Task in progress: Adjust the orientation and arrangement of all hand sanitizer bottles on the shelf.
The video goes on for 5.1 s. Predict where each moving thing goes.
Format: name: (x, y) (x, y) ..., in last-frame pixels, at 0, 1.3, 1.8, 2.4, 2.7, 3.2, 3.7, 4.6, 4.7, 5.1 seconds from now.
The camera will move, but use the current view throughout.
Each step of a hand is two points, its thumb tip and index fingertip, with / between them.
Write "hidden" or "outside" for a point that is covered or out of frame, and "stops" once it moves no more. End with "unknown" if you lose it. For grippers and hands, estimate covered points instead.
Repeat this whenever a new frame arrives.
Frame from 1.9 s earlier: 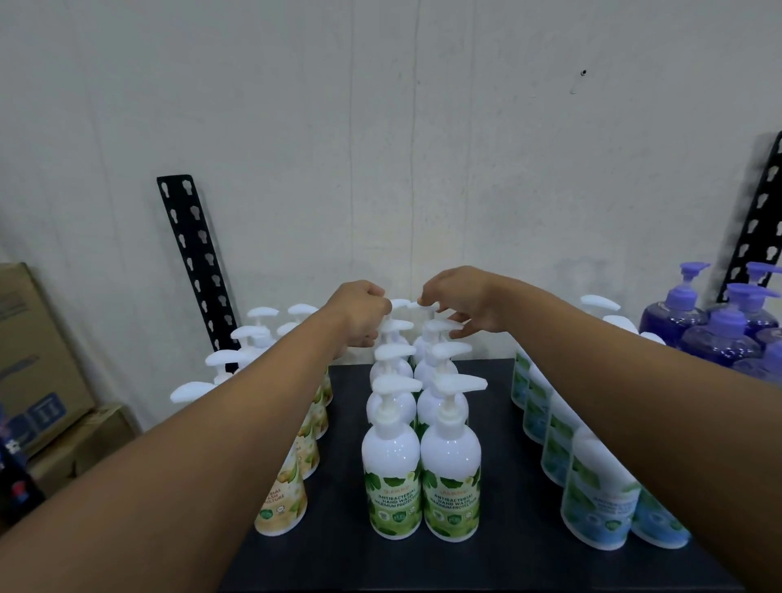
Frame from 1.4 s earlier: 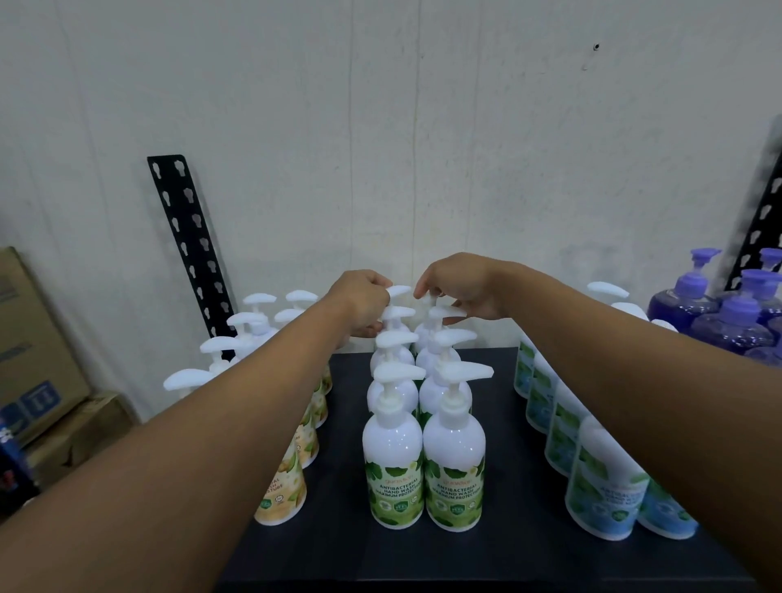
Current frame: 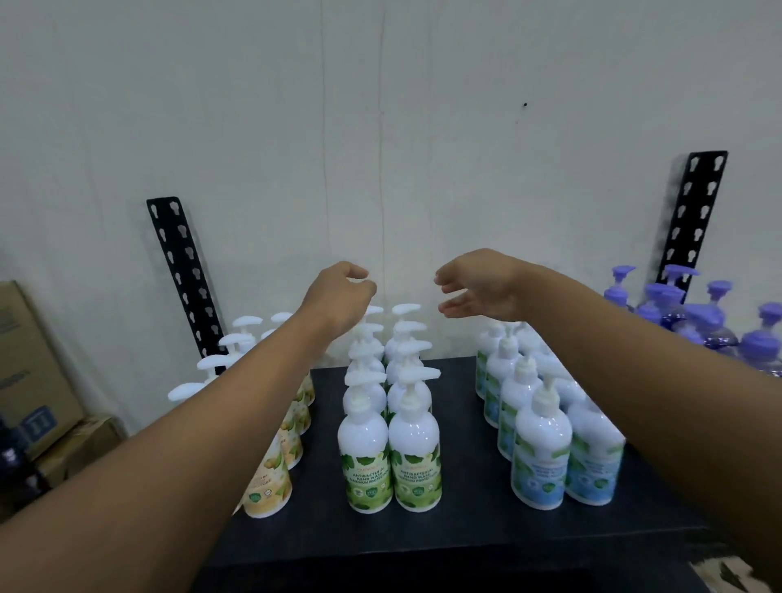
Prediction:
white pump bottle with blue label: (517, 406) hidden hidden hidden hidden (521, 385) stops
white pump bottle with blue label: (500, 377) (500, 377) (500, 377) (500, 377) (500, 377) hidden hidden hidden hidden (509, 353)
left hand: (368, 282)/(367, 270) (557, 370)/(573, 358) (560, 372)/(569, 360) (565, 370)/(558, 361) (572, 366)/(551, 358) (546, 331)/(516, 332) (545, 340)/(535, 342) (537, 339)/(539, 338) (531, 328)/(524, 329) (529, 320)/(513, 319)
right hand: (438, 282)/(437, 283) (628, 393)/(587, 349) (616, 389)/(604, 359) (621, 377)/(618, 363) (624, 371)/(616, 363) (598, 336)/(578, 338) (599, 332)/(580, 333) (604, 333)/(590, 341) (598, 319)/(588, 333) (556, 324)/(549, 328)

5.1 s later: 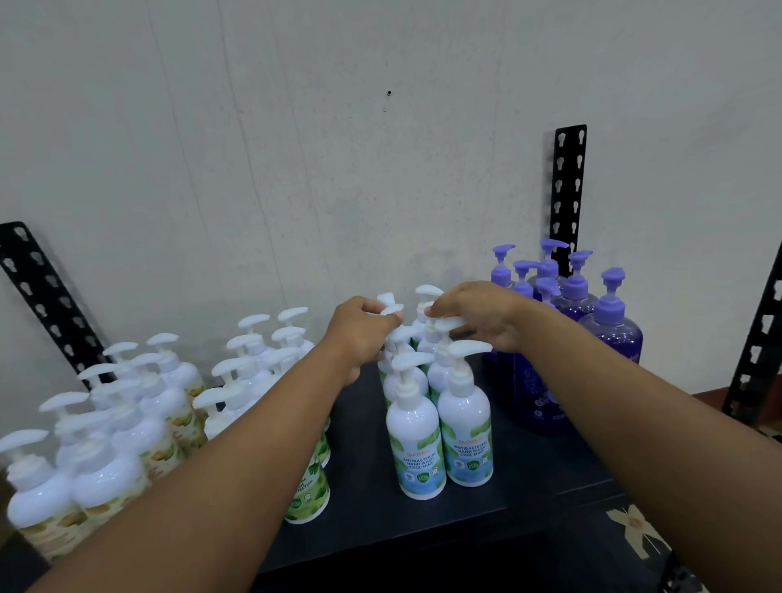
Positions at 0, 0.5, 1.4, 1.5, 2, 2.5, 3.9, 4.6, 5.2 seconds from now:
white pump bottle with blue label: (387, 303) (387, 303) (387, 303) (387, 303) (381, 324) (382, 324) hidden hidden hidden
purple pump bottle: (610, 342) (610, 342) (610, 342) (610, 342) (610, 342) (610, 342) (610, 342) (611, 363) (607, 365)
left hand: (403, 312)/(390, 312) (393, 320)/(398, 314) (364, 294)/(366, 300) (367, 300)/(376, 296) (385, 302)/(393, 297) (398, 289)/(383, 298) (517, 238)/(512, 240) (555, 286)/(556, 260) (577, 278)/(545, 281)
right hand: (428, 312)/(428, 316) (444, 307)/(426, 307) (453, 275)/(449, 290) (445, 286)/(437, 295) (443, 292)/(417, 291) (444, 289)/(421, 293) (674, 168)/(638, 194) (623, 289)/(607, 261) (632, 288)/(618, 268)

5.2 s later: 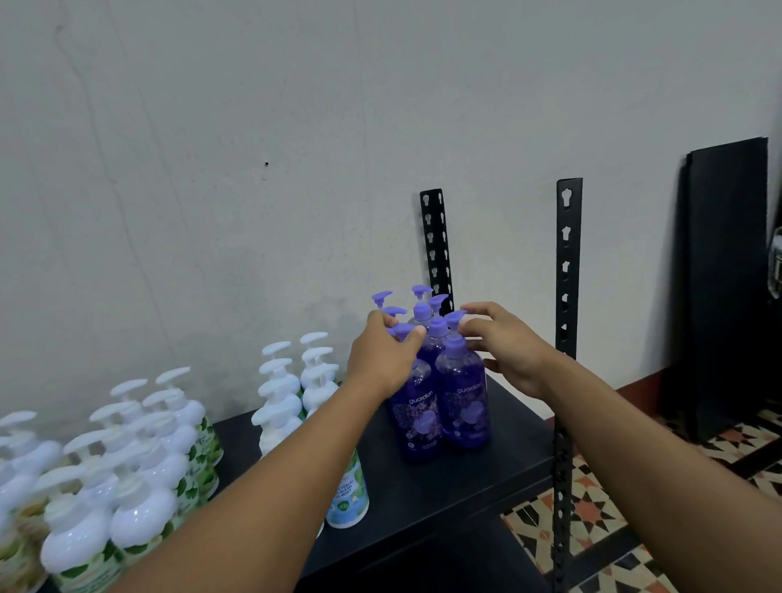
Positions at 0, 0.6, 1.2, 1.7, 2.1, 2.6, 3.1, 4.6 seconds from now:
purple pump bottle: (387, 348) (387, 348) (387, 348) (392, 361) stops
purple pump bottle: (381, 311) (381, 311) (381, 311) (381, 311) (381, 311) (381, 311) (378, 337) (379, 338)
left hand: (419, 323)/(399, 326) (406, 324)/(396, 328) (385, 304)/(379, 300) (392, 309)/(397, 307) (397, 304)/(393, 310) (401, 301)/(389, 311) (378, 291)/(365, 290) (374, 298)/(385, 298)
right hand: (465, 327)/(456, 311) (466, 327)/(464, 314) (462, 296)/(453, 299) (449, 304)/(434, 301) (457, 303)/(439, 303) (451, 295)/(441, 298) (424, 282)/(426, 285) (427, 287)/(422, 296)

